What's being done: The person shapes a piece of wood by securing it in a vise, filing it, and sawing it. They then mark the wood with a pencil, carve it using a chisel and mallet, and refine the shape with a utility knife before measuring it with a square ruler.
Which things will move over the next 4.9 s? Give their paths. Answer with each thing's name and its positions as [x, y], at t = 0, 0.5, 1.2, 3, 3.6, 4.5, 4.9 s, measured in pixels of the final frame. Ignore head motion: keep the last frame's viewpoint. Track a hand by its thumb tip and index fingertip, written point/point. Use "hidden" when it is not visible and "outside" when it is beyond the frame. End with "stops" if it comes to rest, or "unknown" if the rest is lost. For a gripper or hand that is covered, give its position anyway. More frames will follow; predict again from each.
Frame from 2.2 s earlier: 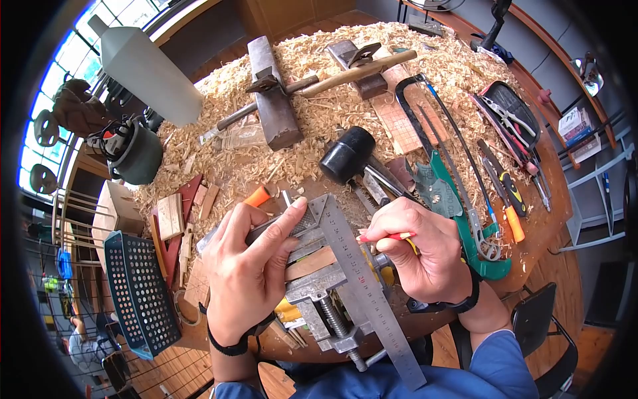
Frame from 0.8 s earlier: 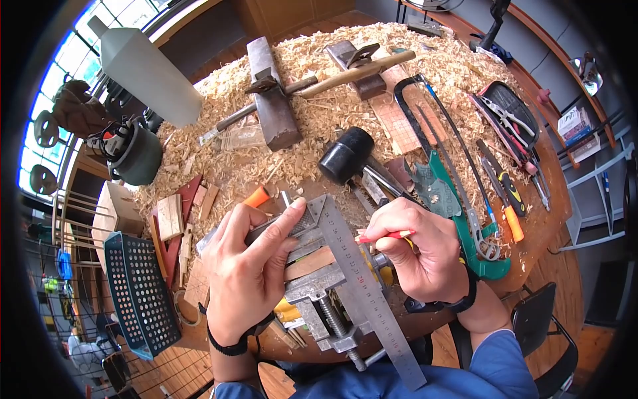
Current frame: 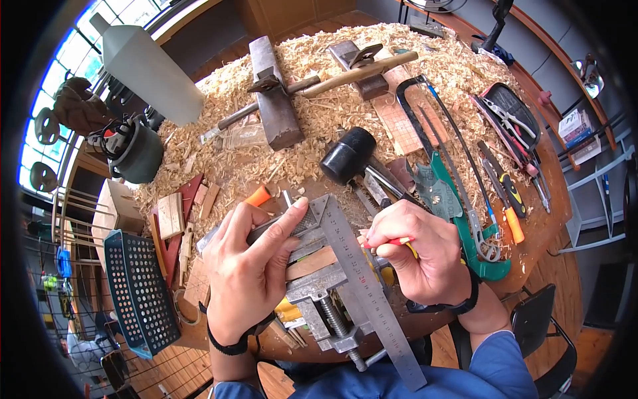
steel square ruler: [354, 267] [347, 271] [353, 267] [359, 266] [356, 266] [337, 274] [341, 272]
red pencil: [389, 242] [399, 225] [397, 227] [391, 234] [402, 228] stops
left hand: [294, 243]/[301, 203] [284, 247]/[294, 207] [291, 244]/[297, 205] [296, 242]/[305, 203] [295, 243]/[305, 204] [281, 248]/[287, 209] [283, 246]/[290, 208]
right hand: [372, 243]/[378, 235] [394, 228]/[389, 219] [390, 226]/[388, 221] [376, 235]/[379, 230] [389, 232]/[388, 225] [396, 227]/[389, 220] [398, 226]/[390, 220]

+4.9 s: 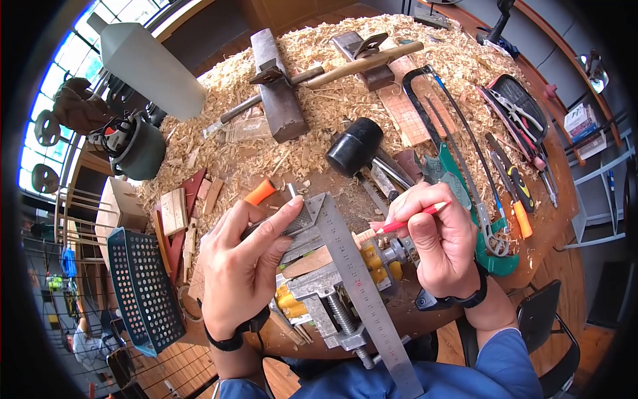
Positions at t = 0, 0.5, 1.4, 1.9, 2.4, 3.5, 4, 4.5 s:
steel square ruler: [349, 267] [369, 258] [370, 258] [371, 259] [371, 260] [250, 286] [250, 280] [255, 280]
left hand: [288, 241]/[295, 202] [307, 234]/[315, 192] [310, 235]/[314, 193] [308, 234]/[315, 192] [307, 235]/[315, 193] [205, 261]/[209, 238] [209, 258]/[209, 235] [208, 264]/[204, 240]
right hand: [408, 219]/[399, 213] [404, 217]/[399, 213] [391, 225]/[394, 219] [388, 226]/[394, 222] [401, 225]/[399, 221] [420, 209]/[413, 207] [412, 217]/[410, 211] [411, 217]/[409, 211]

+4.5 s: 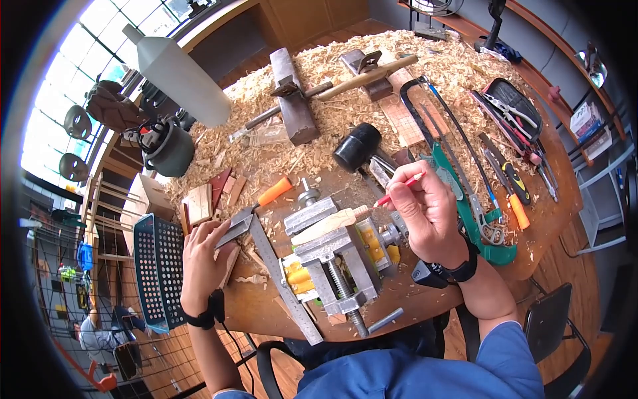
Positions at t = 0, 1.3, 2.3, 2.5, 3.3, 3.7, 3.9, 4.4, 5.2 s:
steel square ruler: [269, 259] [257, 325] stops
red pencil: [399, 191] hidden hidden hidden hidden hidden hidden [437, 266] hidden
shaped wooden workpiece: [332, 223] [332, 223] [338, 219] [338, 219] [328, 224] [325, 224] [329, 222] [325, 239] [325, 228]
metal vise crank handle: [384, 320] [377, 326] [373, 330] [349, 347] [372, 330] [377, 325] [361, 358] [365, 332] [365, 332]
left hand: [229, 243]/[228, 222] [289, 259]/[286, 239] [336, 234]/[339, 212] [336, 233]/[339, 210] [346, 226]/[344, 215] [345, 235]/[346, 216] [345, 230]/[345, 211] [334, 259]/[323, 239] [299, 250]/[312, 226]
right hand: [391, 189]/[391, 186] [389, 316]/[387, 309] [363, 341]/[389, 326] [352, 357]/[357, 351] [377, 363]/[384, 349] [382, 352]/[389, 345] [372, 369]/[377, 361] [375, 253]/[373, 227] [362, 222]/[356, 215]

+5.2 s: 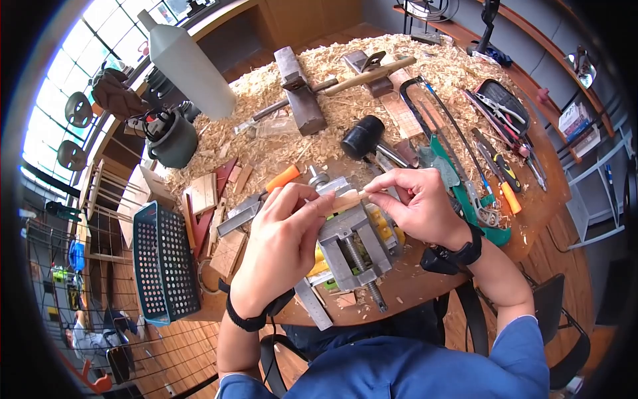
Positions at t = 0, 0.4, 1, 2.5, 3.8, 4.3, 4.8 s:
red pencil: hidden hidden hidden hidden [374, 156] [385, 172] [381, 179]
metal vise crank handle: [382, 304] [382, 304] [382, 304] [384, 309] [398, 294] stops
left hand: [318, 223]/[333, 198] [305, 219]/[301, 223] [309, 215]/[304, 219] [311, 214]/[305, 218] [326, 232]/[350, 193] [322, 227]/[359, 194] [320, 227]/[360, 194]
right hand: [376, 198]/[371, 191] [370, 192]/[366, 187] [411, 303]/[422, 292] [393, 302]/[390, 305] [373, 152]/[360, 150] [378, 179]/[383, 165] [370, 187]/[375, 172]

